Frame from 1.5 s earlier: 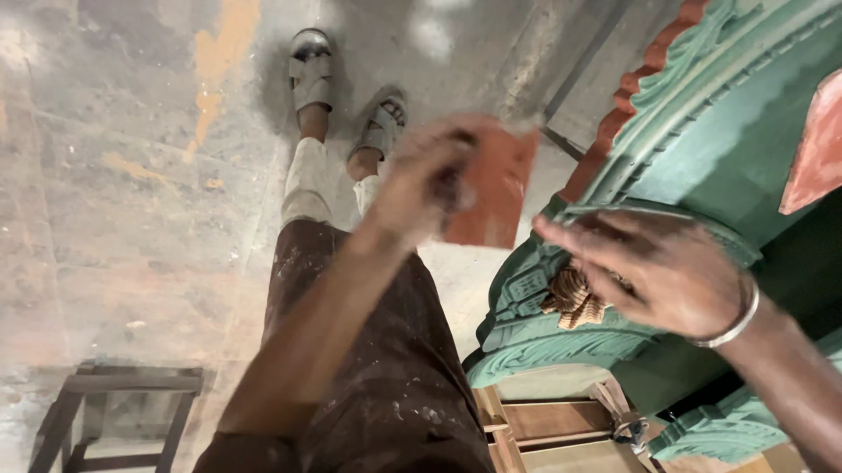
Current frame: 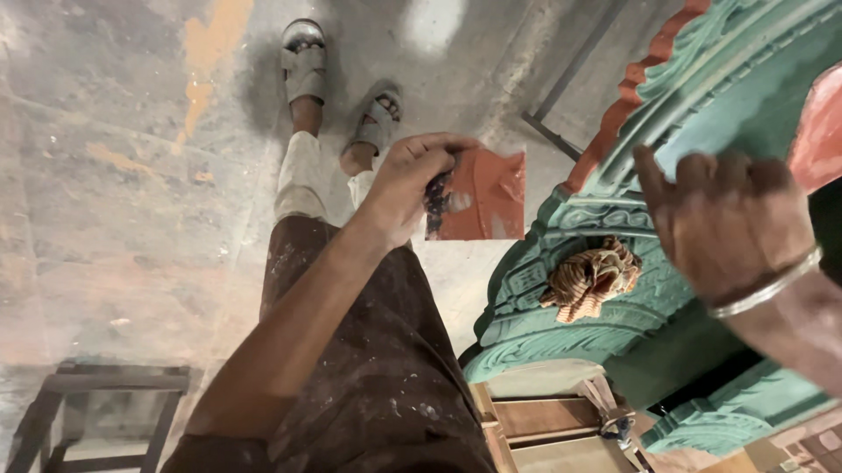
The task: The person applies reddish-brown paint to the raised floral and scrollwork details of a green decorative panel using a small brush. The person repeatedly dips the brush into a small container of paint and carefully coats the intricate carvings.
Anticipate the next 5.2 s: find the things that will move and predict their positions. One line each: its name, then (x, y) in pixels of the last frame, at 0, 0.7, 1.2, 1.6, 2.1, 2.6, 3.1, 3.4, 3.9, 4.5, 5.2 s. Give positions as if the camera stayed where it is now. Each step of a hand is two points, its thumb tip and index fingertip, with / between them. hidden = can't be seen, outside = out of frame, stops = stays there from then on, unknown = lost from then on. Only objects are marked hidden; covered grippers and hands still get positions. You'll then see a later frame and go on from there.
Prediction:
small square scraper card with reddish-brown paste: (476, 194) (477, 169) (469, 182) (466, 179) (464, 185) (467, 183) (510, 234) (471, 206) (456, 219) (428, 231) (443, 263)
left hand: (454, 158)/(478, 148) (440, 137)/(465, 119) (439, 151)/(461, 138) (435, 148)/(457, 137) (434, 156)/(454, 144) (435, 157)/(457, 145) (487, 194)/(509, 183) (437, 173)/(465, 159) (427, 193)/(450, 180) (399, 207)/(420, 196) (416, 229)/(440, 219)
right hand: (677, 178)/(645, 127) (613, 224)/(578, 184) (601, 205)/(571, 168) (601, 231)/(548, 197) (584, 243)/(548, 204) (568, 243)/(537, 212) (574, 262)/(561, 205) (599, 229)/(563, 195) (569, 246)/(533, 212) (585, 271)/(560, 236) (577, 227)/(542, 194)

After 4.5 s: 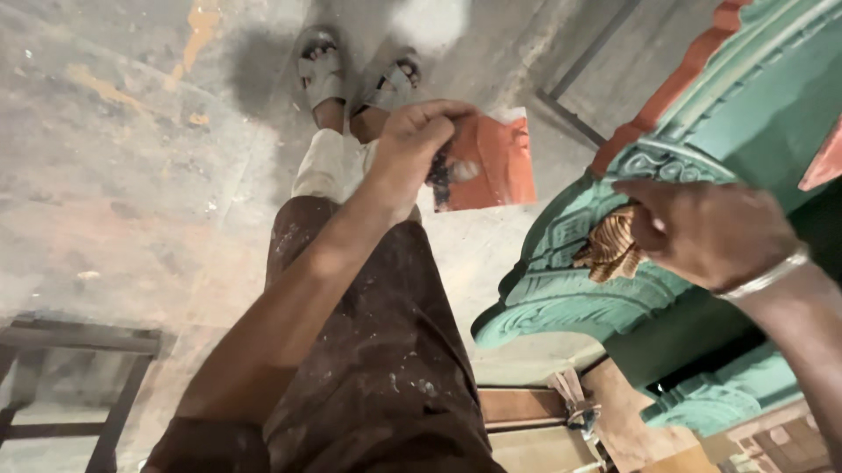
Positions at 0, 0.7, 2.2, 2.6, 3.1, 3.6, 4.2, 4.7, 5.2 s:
small square scraper card with reddish-brown paste: (483, 160) (498, 194) (511, 146) (553, 195) (528, 196) (476, 199) (458, 210) (467, 211) (471, 196)
left hand: (454, 130)/(478, 120) (473, 154)/(501, 145) (489, 106)/(516, 98) (532, 145)/(561, 138) (505, 153)/(533, 140) (442, 171)/(466, 161) (424, 184)/(445, 174) (436, 184)/(459, 175) (438, 173)/(459, 162)
right hand: (648, 213)/(619, 179) (651, 161)/(613, 125) (689, 165)/(641, 131) (625, 198)/(619, 125) (589, 253)/(562, 208) (620, 203)/(586, 170) (645, 203)/(596, 176) (634, 201)/(603, 169) (603, 228)/(592, 176)

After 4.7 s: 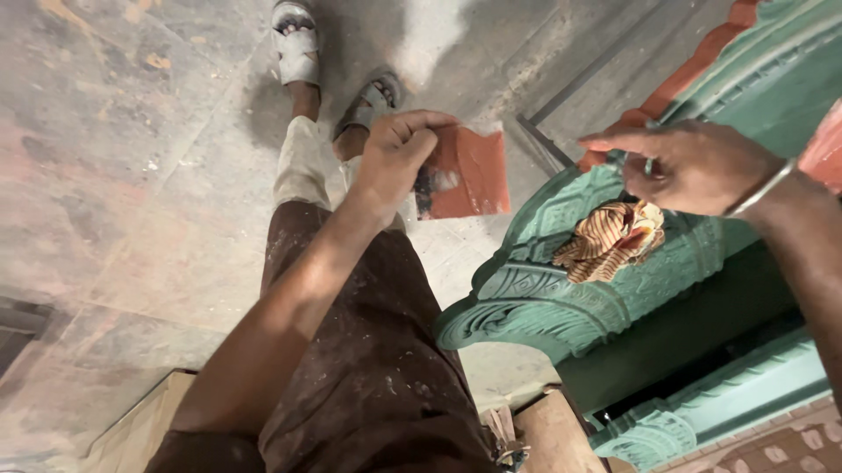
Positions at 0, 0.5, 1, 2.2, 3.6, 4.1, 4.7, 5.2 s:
small square scraper card with reddish-brown paste: (462, 171) (467, 157) (465, 133) (538, 147) (419, 121) (419, 155) (414, 199) (456, 270)
left hand: (434, 134)/(460, 128) (436, 124)/(461, 118) (432, 101)/(457, 88) (525, 124)/(546, 106) (376, 108)/(394, 90) (378, 140)/(394, 125) (377, 191)/(394, 176) (432, 239)/(453, 218)
right hand: (632, 188)/(604, 153) (598, 214)/(592, 160) (577, 233)/(559, 174) (658, 174)/(720, 98) (536, 250)/(519, 199) (531, 267)/(523, 208) (534, 280)/(501, 256) (534, 302)/(493, 275)

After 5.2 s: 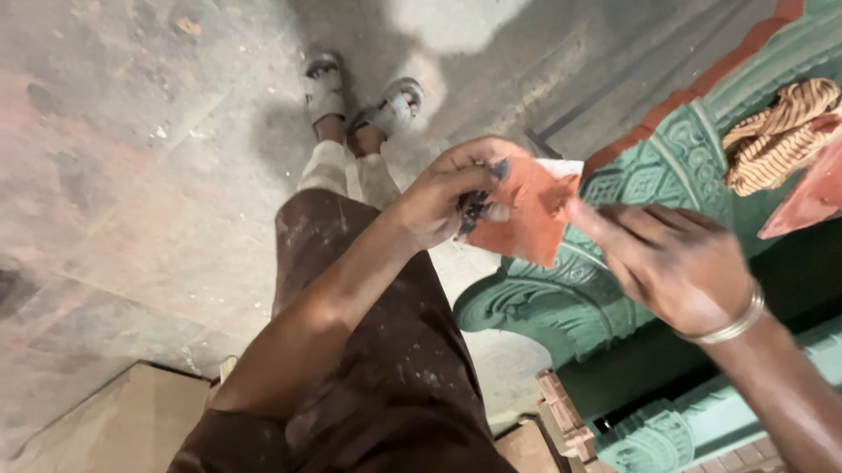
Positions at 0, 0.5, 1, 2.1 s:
small square scraper card with reddish-brown paste: (521, 209) (525, 212) (484, 188) (457, 189)
left hand: (501, 175)/(523, 156) (509, 182)/(536, 163) (452, 166)/(476, 139) (429, 170)/(450, 153)
right hand: (602, 240)/(578, 196) (576, 260)/(596, 186) (574, 215)/(569, 182) (566, 253)/(542, 211)

